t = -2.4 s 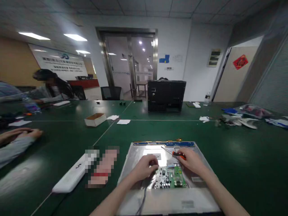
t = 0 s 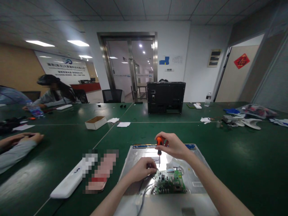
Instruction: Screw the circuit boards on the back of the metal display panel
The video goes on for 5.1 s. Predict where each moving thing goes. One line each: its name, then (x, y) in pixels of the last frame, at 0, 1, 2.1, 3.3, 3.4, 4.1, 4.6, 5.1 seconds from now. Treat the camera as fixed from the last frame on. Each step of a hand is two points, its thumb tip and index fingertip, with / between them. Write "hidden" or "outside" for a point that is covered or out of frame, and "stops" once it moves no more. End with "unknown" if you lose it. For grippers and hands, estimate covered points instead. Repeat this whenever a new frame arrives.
right hand: (155, 148)/(156, 142) (154, 153)/(153, 147) (157, 154)/(152, 148) (156, 156)/(152, 148) (157, 156)/(152, 148) (157, 154)/(154, 149) (154, 156)/(154, 148) (157, 156)/(154, 149)

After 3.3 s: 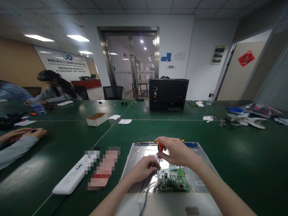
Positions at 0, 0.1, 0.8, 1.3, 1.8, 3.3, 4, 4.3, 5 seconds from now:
left hand: (155, 170)/(160, 171) (156, 170)/(160, 171) (156, 170)/(160, 171) (156, 170)/(160, 171) (156, 170)/(159, 170) (157, 169)/(159, 171) (156, 177)/(160, 171) (159, 189)/(162, 171) (155, 179)/(160, 169)

